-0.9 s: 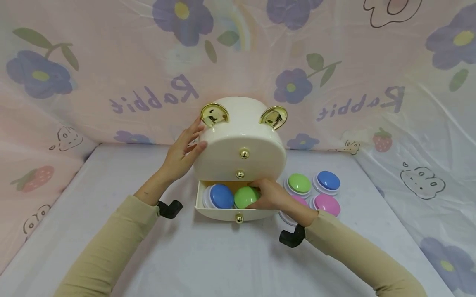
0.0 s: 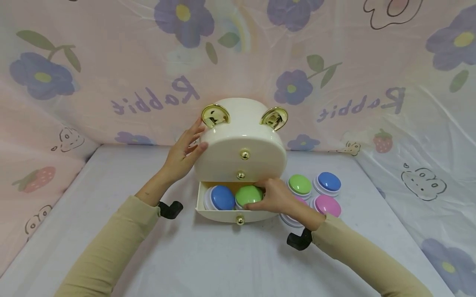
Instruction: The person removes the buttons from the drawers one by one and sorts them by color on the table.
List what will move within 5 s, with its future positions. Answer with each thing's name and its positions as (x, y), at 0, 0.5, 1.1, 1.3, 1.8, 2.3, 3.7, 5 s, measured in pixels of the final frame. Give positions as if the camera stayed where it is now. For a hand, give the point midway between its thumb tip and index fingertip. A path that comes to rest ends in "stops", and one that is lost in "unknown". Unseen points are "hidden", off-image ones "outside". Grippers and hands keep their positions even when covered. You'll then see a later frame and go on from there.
green button with white base: (249, 197) (250, 197) (255, 195) (257, 194) (269, 191) (280, 190) (306, 187) (334, 181)
right hand: (248, 200) (251, 199) (258, 196) (260, 196) (276, 191) (286, 192) (314, 188) (341, 182)

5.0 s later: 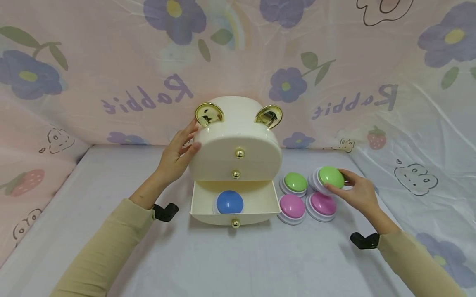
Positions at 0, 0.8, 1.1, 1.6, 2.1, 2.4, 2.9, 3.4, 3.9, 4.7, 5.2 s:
green button with white base: (329, 179) (341, 185) (347, 188) (350, 195) stops
right hand: (336, 179) (350, 186) (355, 188) (358, 195) (357, 193) (353, 190) (346, 185) (332, 184) (318, 187) (296, 192) (283, 192)

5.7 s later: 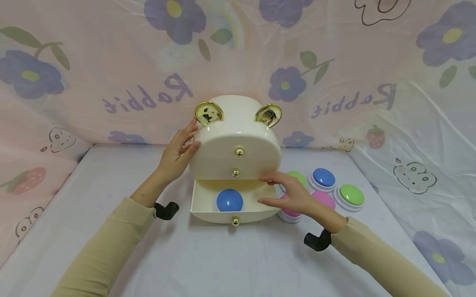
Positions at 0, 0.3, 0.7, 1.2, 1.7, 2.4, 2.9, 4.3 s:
right hand: (263, 193) (253, 194) (243, 197) (236, 200) (232, 202) (229, 201) (230, 201) (237, 197)

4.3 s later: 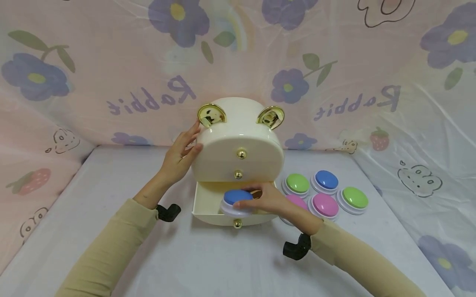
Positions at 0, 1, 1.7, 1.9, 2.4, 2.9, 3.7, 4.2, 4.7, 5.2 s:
blue button with white base: (238, 201) (265, 207) (290, 209) (298, 210) (314, 217) (326, 229) (328, 234) (324, 233) stops
right hand: (239, 199) (267, 208) (293, 209) (302, 210) (318, 217) (331, 229) (333, 234) (328, 234) (327, 230) (326, 223)

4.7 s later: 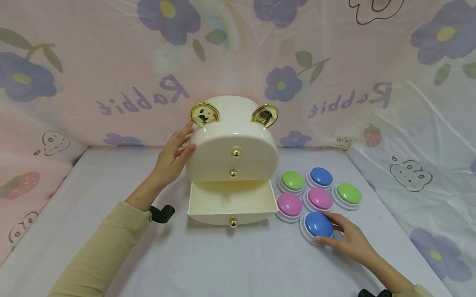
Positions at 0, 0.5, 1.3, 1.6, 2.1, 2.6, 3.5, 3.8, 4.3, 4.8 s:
cream drawer with gold knob: (233, 206) (233, 206) (233, 206) (233, 206) (233, 206) (233, 206) (233, 205) (234, 204) (232, 200) (233, 196)
right hand: (322, 227) (321, 220) (293, 218) (279, 223) (265, 229) (249, 232) (239, 225) (239, 224) (236, 218) (236, 210)

